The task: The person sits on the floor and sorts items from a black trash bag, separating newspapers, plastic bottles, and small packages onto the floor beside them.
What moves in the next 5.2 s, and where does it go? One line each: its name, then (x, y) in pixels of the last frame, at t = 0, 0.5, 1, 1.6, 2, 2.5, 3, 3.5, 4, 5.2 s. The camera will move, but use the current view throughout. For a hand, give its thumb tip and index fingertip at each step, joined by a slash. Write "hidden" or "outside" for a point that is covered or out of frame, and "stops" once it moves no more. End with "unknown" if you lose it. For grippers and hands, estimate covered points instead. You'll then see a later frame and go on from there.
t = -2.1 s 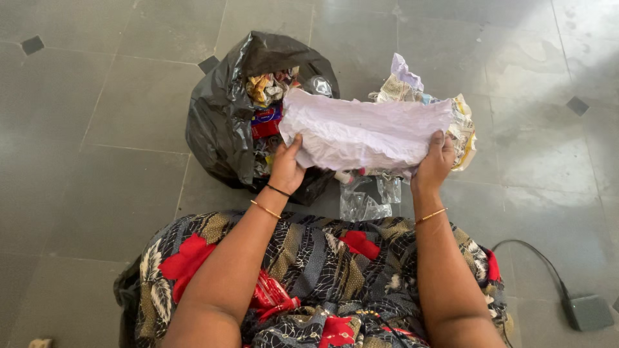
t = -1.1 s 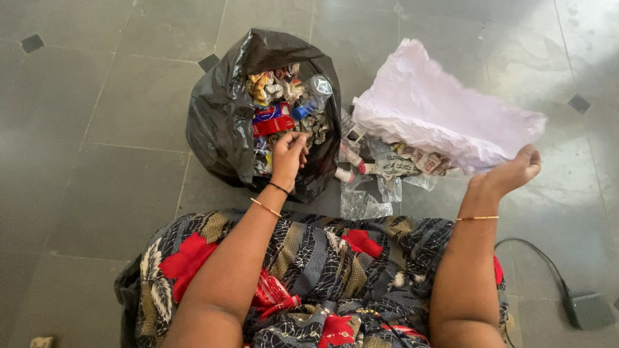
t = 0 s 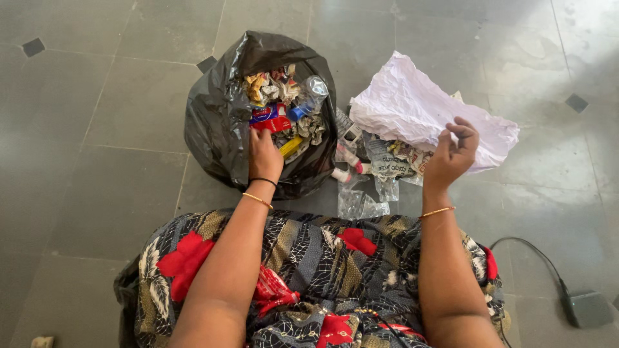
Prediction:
red and purple carton: (270, 119) (277, 128) (276, 135) (302, 157) (304, 164) (330, 176) (358, 162) (358, 161) (363, 149) (363, 149)
small yellow box: (290, 146) (290, 146) (290, 146) (290, 146) (290, 146) (290, 146) (290, 146) (290, 151) (293, 149) (335, 164)
left hand: (270, 143)/(270, 135) (270, 141)/(263, 117) (263, 138)/(262, 121) (314, 166)/(298, 148) (304, 155)/(298, 144) (330, 168)/(324, 163) (278, 149)/(280, 148) (277, 159)/(278, 155) (277, 159)/(277, 158) (320, 170)/(320, 165)
right hand: (446, 131)/(449, 128) (420, 138)/(423, 136) (385, 144)/(386, 142) (348, 156)/(349, 147) (315, 201)/(321, 153) (323, 177)/(340, 134) (356, 158)/(377, 125) (347, 161)/(356, 139) (345, 163)/(349, 147) (334, 164)/(336, 152)

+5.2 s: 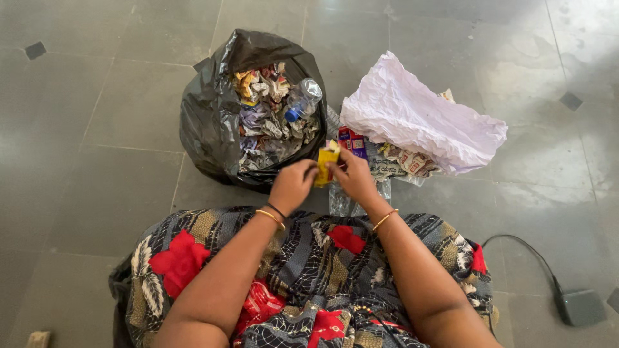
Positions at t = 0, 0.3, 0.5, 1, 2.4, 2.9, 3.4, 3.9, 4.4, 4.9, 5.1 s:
small yellow box: (327, 164) (339, 165) (330, 177) (315, 186) stops
clear plastic cup: (279, 150) (279, 150) (279, 150) (277, 151) (324, 160) (324, 164) (323, 165) (320, 166) hidden hidden hidden
left hand: (315, 171)/(314, 166) (272, 153)/(268, 145) (278, 164)/(268, 150) (281, 157)/(272, 155) (310, 148)/(322, 153) (307, 143)/(316, 159) (309, 150)/(323, 160) (299, 144)/(305, 164) (266, 151)/(261, 148) (264, 167)/(259, 161) (261, 162)/(262, 166)
right hand: (328, 164)/(330, 153) (338, 158)/(347, 142) (340, 159)/(350, 140) (339, 163)/(343, 151) (328, 171)/(331, 146) (335, 177)/(331, 155) (323, 177)/(328, 163) (323, 180)/(327, 166) (348, 157)/(352, 144) (337, 167)/(339, 158) (337, 166)/(339, 158)

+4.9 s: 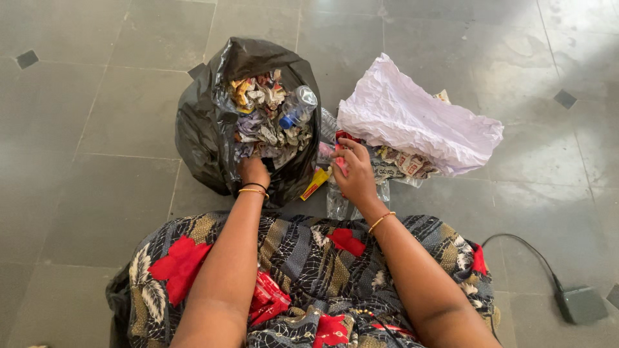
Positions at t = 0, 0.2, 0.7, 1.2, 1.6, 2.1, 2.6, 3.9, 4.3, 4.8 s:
newspaper piece with yellow patch: hidden hidden (273, 144) (275, 140) (321, 157) (327, 164) (319, 173) (317, 163) (324, 169) (329, 144)
left hand: (260, 167)/(254, 161) (257, 162)/(258, 166) (255, 136)/(256, 131) (254, 132)/(256, 134) (323, 176)/(322, 165) (324, 177)/(327, 166) (299, 145)/(301, 143) (305, 146)/(303, 148) (326, 163)/(322, 155) (304, 147)/(312, 155)
right hand: (333, 165)/(334, 157) (333, 165)/(334, 156) (319, 195)/(315, 184) (319, 175)/(321, 158) (317, 186)/(318, 156) (328, 159)/(343, 138) (334, 164)/(335, 153) (327, 167)/(328, 145) (328, 163)/(331, 160) (359, 143)/(352, 147)

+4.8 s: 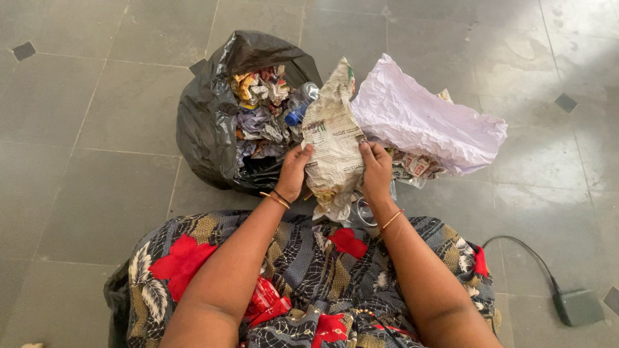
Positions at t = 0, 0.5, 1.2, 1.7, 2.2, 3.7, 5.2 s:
newspaper piece with yellow patch: (334, 145) (320, 156) (339, 177) (329, 186) (318, 176) (415, 165) (425, 191)
left hand: (309, 148)/(317, 155) (296, 139)/(302, 137) (337, 184)/(339, 170) (317, 156)/(318, 146) (297, 142)/(294, 131) (272, 134)/(269, 132) (270, 132)/(264, 130)
right hand: (364, 145)/(357, 149) (335, 162)/(336, 162) (341, 157)/(341, 149) (322, 176)/(330, 160) (324, 170)/(330, 164) (481, 165)/(496, 156) (356, 175)/(353, 162)

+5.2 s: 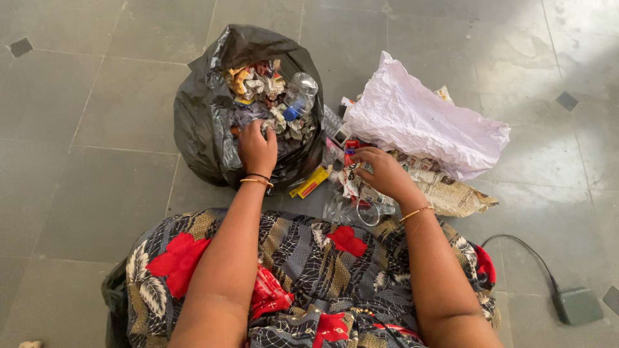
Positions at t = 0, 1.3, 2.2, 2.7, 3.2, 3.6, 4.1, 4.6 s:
torn printed newspaper piece: (275, 124) (333, 180) (329, 186) (335, 186) (341, 174) (349, 172) (339, 172) (330, 165)
left hand: (270, 128)/(264, 126) (298, 129)/(302, 133) (295, 131)/(301, 135) (331, 149)/(330, 156) (322, 140)/(319, 155) (333, 146)/(326, 156) (326, 143)/(322, 142) (302, 132)/(303, 145)
right hand: (357, 172)/(353, 158) (346, 157)/(351, 159) (337, 186)/(337, 180) (335, 166)/(341, 149) (367, 141)/(365, 144) (389, 134)/(388, 139) (343, 159)/(373, 122) (347, 165)/(346, 140)

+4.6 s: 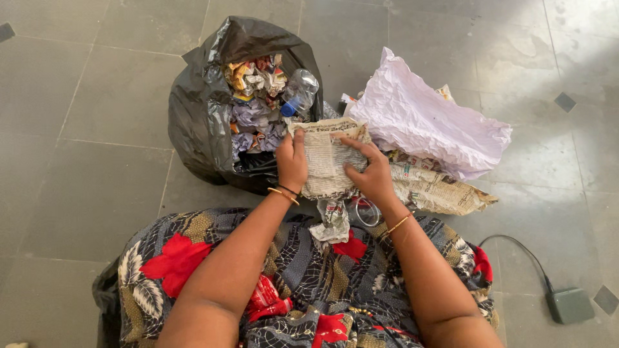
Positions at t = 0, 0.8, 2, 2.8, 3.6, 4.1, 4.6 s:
torn printed newspaper piece: (329, 166) (341, 162) (335, 145) (341, 145) (341, 149) (340, 156) (402, 131)
left hand: (301, 132)/(301, 145) (326, 147)/(331, 146) (302, 131)/(308, 136) (332, 150)/(337, 146) (320, 141)/(324, 150) (320, 137)/(320, 138) (333, 156)/(329, 155)
right hand: (346, 166)/(345, 142) (345, 159)/(376, 116) (334, 166)/(370, 122) (351, 157)/(373, 123) (356, 152)/(360, 137) (360, 151)/(357, 140) (455, 145)/(439, 141)

